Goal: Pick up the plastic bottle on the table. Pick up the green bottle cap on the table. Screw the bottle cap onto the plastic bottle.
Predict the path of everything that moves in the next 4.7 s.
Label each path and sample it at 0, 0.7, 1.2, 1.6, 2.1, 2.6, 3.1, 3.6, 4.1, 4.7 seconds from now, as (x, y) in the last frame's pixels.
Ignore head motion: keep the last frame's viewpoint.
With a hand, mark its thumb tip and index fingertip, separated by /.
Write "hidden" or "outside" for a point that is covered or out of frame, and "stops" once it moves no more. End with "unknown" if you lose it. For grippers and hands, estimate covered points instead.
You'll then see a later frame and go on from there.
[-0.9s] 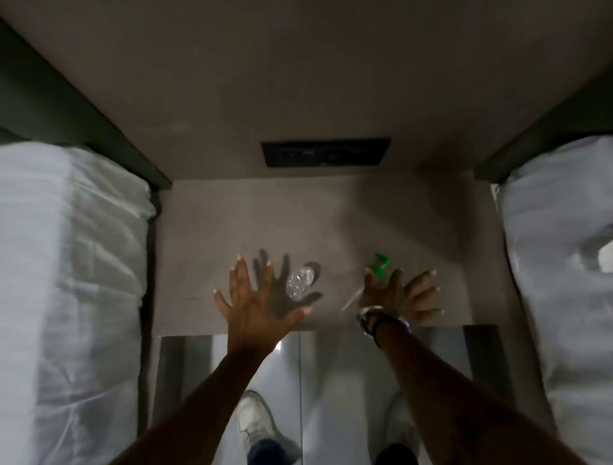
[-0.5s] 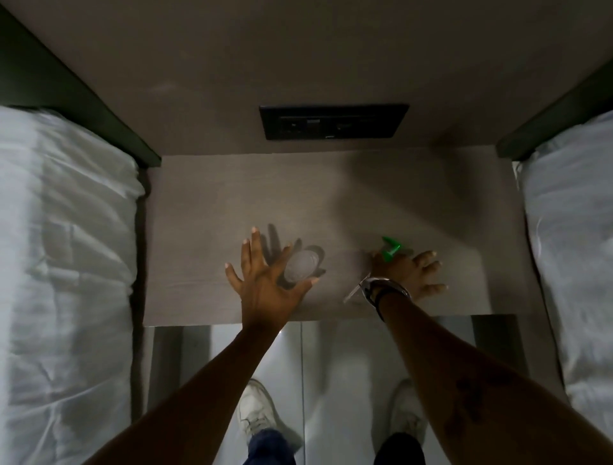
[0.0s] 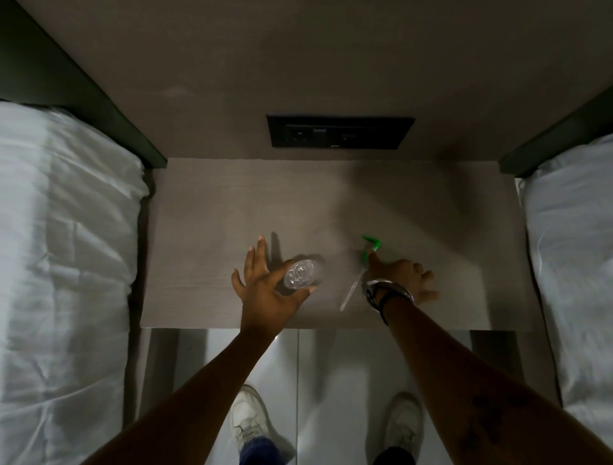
green pump cap with tube: (370, 249) (368, 197) (314, 265) (311, 276) (308, 267) (312, 263) (315, 267) (315, 269) (310, 270) (315, 265)
left hand: (317, 287)/(298, 262) (321, 290)/(305, 256) (320, 290)/(310, 256) (317, 287)/(310, 255) (315, 291)/(305, 270) (316, 289)/(309, 258) (316, 289)/(310, 257) stops
right hand: (376, 244)/(399, 275) (351, 210)/(357, 201) (311, 276)/(315, 254) (311, 283)/(310, 242) (308, 283)/(309, 253) (298, 284)/(309, 259) (295, 287)/(312, 246) (301, 283)/(312, 246) (293, 291)/(311, 247) (298, 284)/(313, 258)

